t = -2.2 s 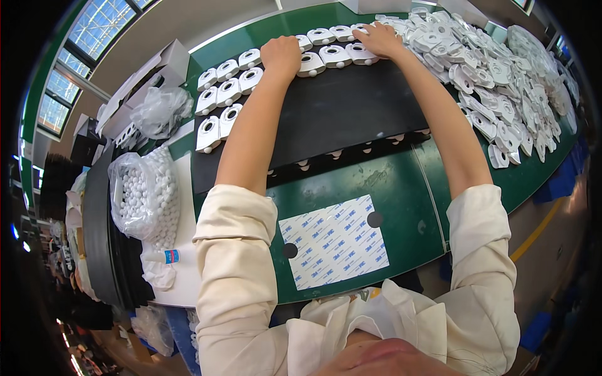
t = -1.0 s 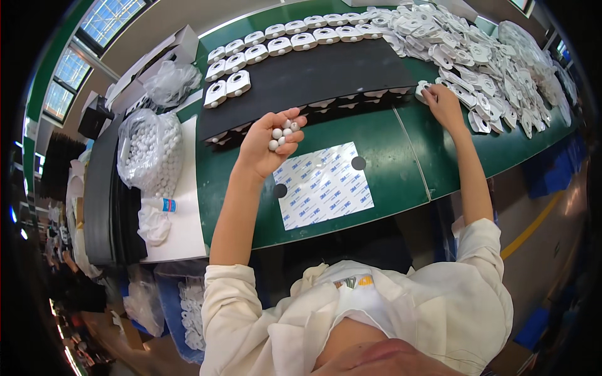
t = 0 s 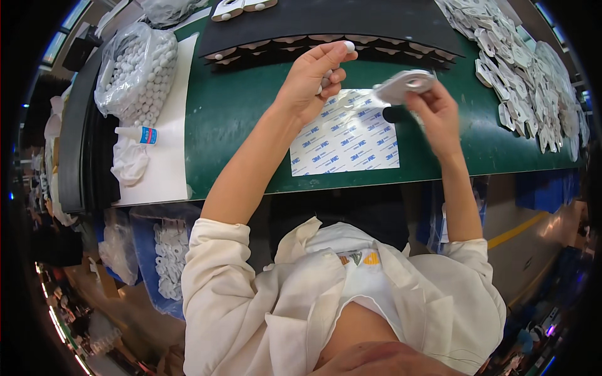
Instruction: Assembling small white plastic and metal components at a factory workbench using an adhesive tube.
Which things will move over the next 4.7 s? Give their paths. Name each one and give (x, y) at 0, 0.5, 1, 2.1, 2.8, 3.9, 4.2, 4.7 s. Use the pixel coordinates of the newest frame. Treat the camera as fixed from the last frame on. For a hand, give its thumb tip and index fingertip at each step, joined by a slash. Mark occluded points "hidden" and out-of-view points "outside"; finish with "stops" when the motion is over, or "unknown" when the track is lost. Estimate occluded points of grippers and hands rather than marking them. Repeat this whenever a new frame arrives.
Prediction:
handful of small white balls: (327, 79) (321, 78) (324, 72) (336, 72) (331, 66) (336, 77) (338, 80) (325, 87)
white plastic plate with round hole: (404, 86) (360, 92) (358, 94) (400, 68) (382, 44) outside stops
white plastic plate with round hole: hidden hidden hidden hidden hidden hidden (484, 74) (468, 122)
left hand: (344, 46)/(349, 49) (338, 45)/(342, 39) (327, 37)/(344, 45) (366, 80)/(363, 68) (374, 85)/(354, 47) (255, 58)/(243, 63) (348, 90)/(354, 75) (344, 53)/(349, 67)
right hand: (413, 95)/(411, 82) (369, 99)/(367, 90) (369, 102)/(368, 94) (400, 74)/(391, 64) (384, 54)/(377, 36) outside (480, 82)/(487, 80) (475, 126)/(480, 107)

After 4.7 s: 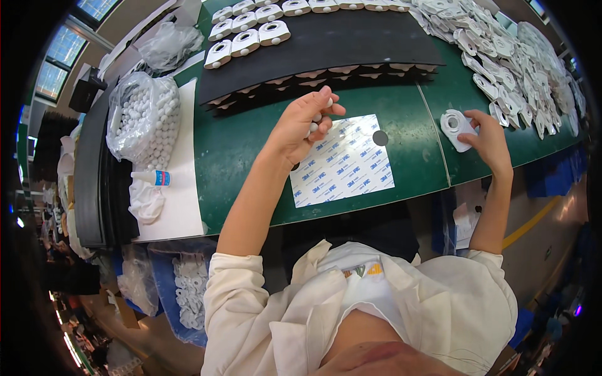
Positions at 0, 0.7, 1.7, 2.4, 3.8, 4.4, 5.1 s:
handful of small white balls: (315, 122) (304, 120) (312, 109) (318, 114) (292, 111) (291, 114) (298, 118)
white plastic plate with round hole: (457, 129) (346, 120) (382, 96) (371, 99) (304, 26) stops
left hand: (327, 88)/(335, 99) (318, 83)/(325, 83) (343, 108)/(336, 98) (356, 126)/(346, 114) (300, 80)/(310, 85) (300, 84)/(308, 83) (308, 89)/(312, 86)
right hand: (466, 131)/(469, 111) (358, 127)/(353, 118) (383, 102)/(372, 94) (377, 106)/(366, 99) (386, 20)/(388, 10) (445, 49)/(431, 44) (471, 95)/(479, 91)

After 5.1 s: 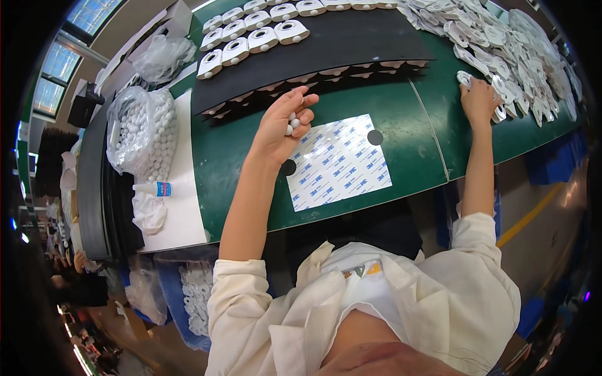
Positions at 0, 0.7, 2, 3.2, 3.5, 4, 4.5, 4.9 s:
handful of small white balls: (293, 123) (299, 127) (298, 126) (310, 118) (313, 121) (302, 119) (295, 126) (294, 128)
white plastic plate with round hole: (467, 81) (440, 105) (331, 135) (366, 98) (360, 98) (336, 25) (322, 26) (322, 26)
left hand: (300, 94)/(304, 91) (314, 93)/(320, 88) (311, 92)/(317, 85) (345, 121)/(338, 108) (356, 136)/(340, 98) (306, 84)/(316, 88) (301, 97)/(308, 87) (299, 83)/(313, 95)
right hand: (465, 88)/(473, 83) (454, 107)/(442, 88) (352, 132)/(347, 124) (371, 103)/(361, 94) (369, 109)/(356, 99) (344, 22)/(344, 14) (351, 23)/(348, 15) (456, 90)/(452, 75)

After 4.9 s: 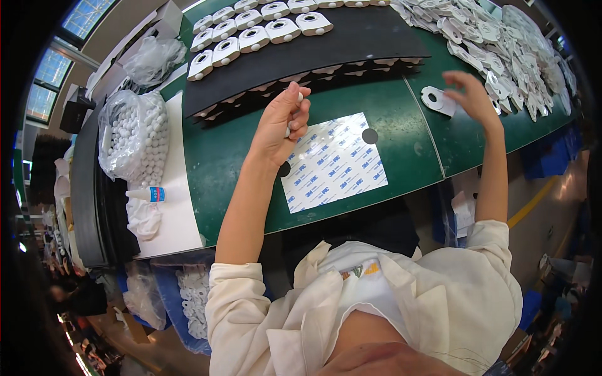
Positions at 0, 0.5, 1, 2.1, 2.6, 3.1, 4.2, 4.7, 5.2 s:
handful of small white balls: (288, 129) (288, 130) (290, 124) (294, 125) hidden hidden (276, 129) (267, 132) (263, 131)
white plastic plate with round hole: (438, 102) (418, 112) (338, 115) (327, 134) (363, 94) (353, 102) (345, 20) stops
heap of white plastic plates: (487, 47) (487, 47) (487, 47) (487, 47) (487, 47) (487, 47) (487, 47) (479, 41) (468, 37)
left hand: (292, 83)/(306, 94) (301, 89)/(310, 83) (302, 88)/(307, 86) (308, 93)/(311, 84) (332, 114)/(331, 103) (343, 127)/(335, 111) (290, 88)/(299, 86) (278, 96)/(287, 91) (269, 103)/(278, 100)
right hand: (450, 87)/(446, 72) (427, 123)/(429, 105) (354, 124)/(349, 116) (344, 134)/(339, 126) (366, 98)/(355, 92) (361, 106)/(349, 99) (428, 15)/(437, 6) (529, 93)/(546, 107) (526, 78)/(527, 75)

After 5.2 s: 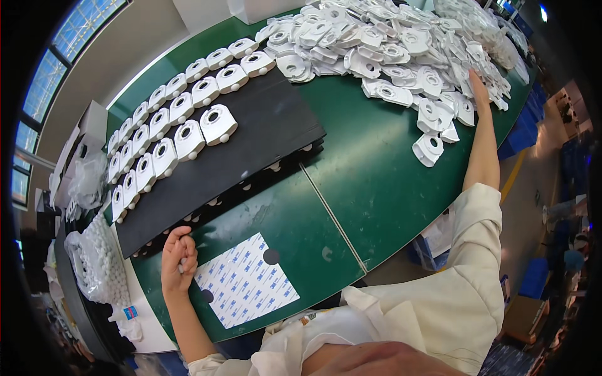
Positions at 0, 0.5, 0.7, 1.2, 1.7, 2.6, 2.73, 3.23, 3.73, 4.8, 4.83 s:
handful of small white balls: (181, 268) (183, 270) (186, 264) (185, 261) (187, 259) (187, 259) (187, 257) (187, 247) (199, 249) (200, 261) (200, 261)
white plastic plate with round hole: (428, 149) (428, 149) (428, 149) (428, 149) (428, 149) (428, 149) (428, 149) (375, 218) (314, 212) (245, 234) (246, 234)
heap of white plastic plates: (395, 52) (398, 59) (410, 68) (406, 87) (396, 76) (392, 80) (397, 92) (378, 110) stops
left hand: (177, 240)/(186, 230) (183, 239)/(190, 228) (189, 234)/(195, 223) (186, 232)/(192, 220) (188, 228)/(195, 218) (185, 229)/(191, 219) (186, 228)/(192, 217) (187, 236)/(185, 216) (186, 233)/(206, 225) (193, 234)/(200, 216) (193, 234)/(200, 216)
right hand: (473, 72)/(473, 70) (448, 70)/(449, 65) (434, 67)/(436, 59) (391, 75)/(403, 60) (347, 48)/(361, 11) (373, 87)/(349, 60) (379, 109)/(354, 81) (369, 258)/(372, 238) (334, 243)/(324, 238) (247, 249)/(243, 242) (248, 249)/(244, 242)

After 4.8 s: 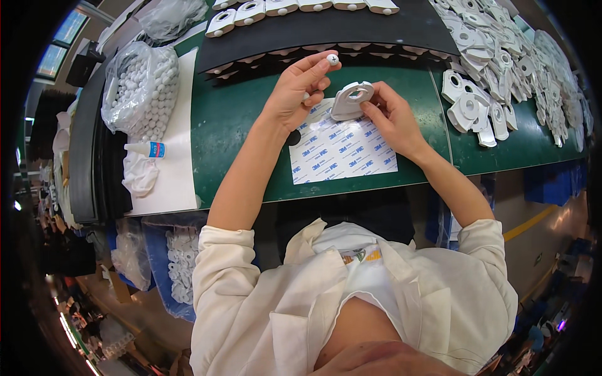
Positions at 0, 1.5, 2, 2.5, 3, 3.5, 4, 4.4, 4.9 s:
handful of small white balls: (307, 96) hidden hidden (319, 77) (321, 76) (324, 68) (328, 59) (330, 59) (323, 55)
white plastic plate with round hole: (352, 101) (386, 79) (387, 76) (409, 5) stops
white plastic plate with round hole: hidden hidden hidden hidden hidden hidden (489, 59) (468, 79) (372, 79)
left hand: (327, 61)/(334, 54) (355, 88)/(349, 88) (357, 103)/(349, 95) (315, 57)/(329, 61) (320, 64)/(331, 61) (325, 65)/(335, 61) (321, 57)/(333, 57) (327, 62)/(331, 51) (319, 56)/(321, 52)
right hand: (364, 106)/(362, 98) (387, 83)/(377, 74) (391, 77)/(387, 69) (417, 1)/outside (390, 11)/(394, 1) (459, 41)/(457, 32) (485, 60)/(489, 52) (487, 60)/(466, 58) (371, 99)/(370, 78)

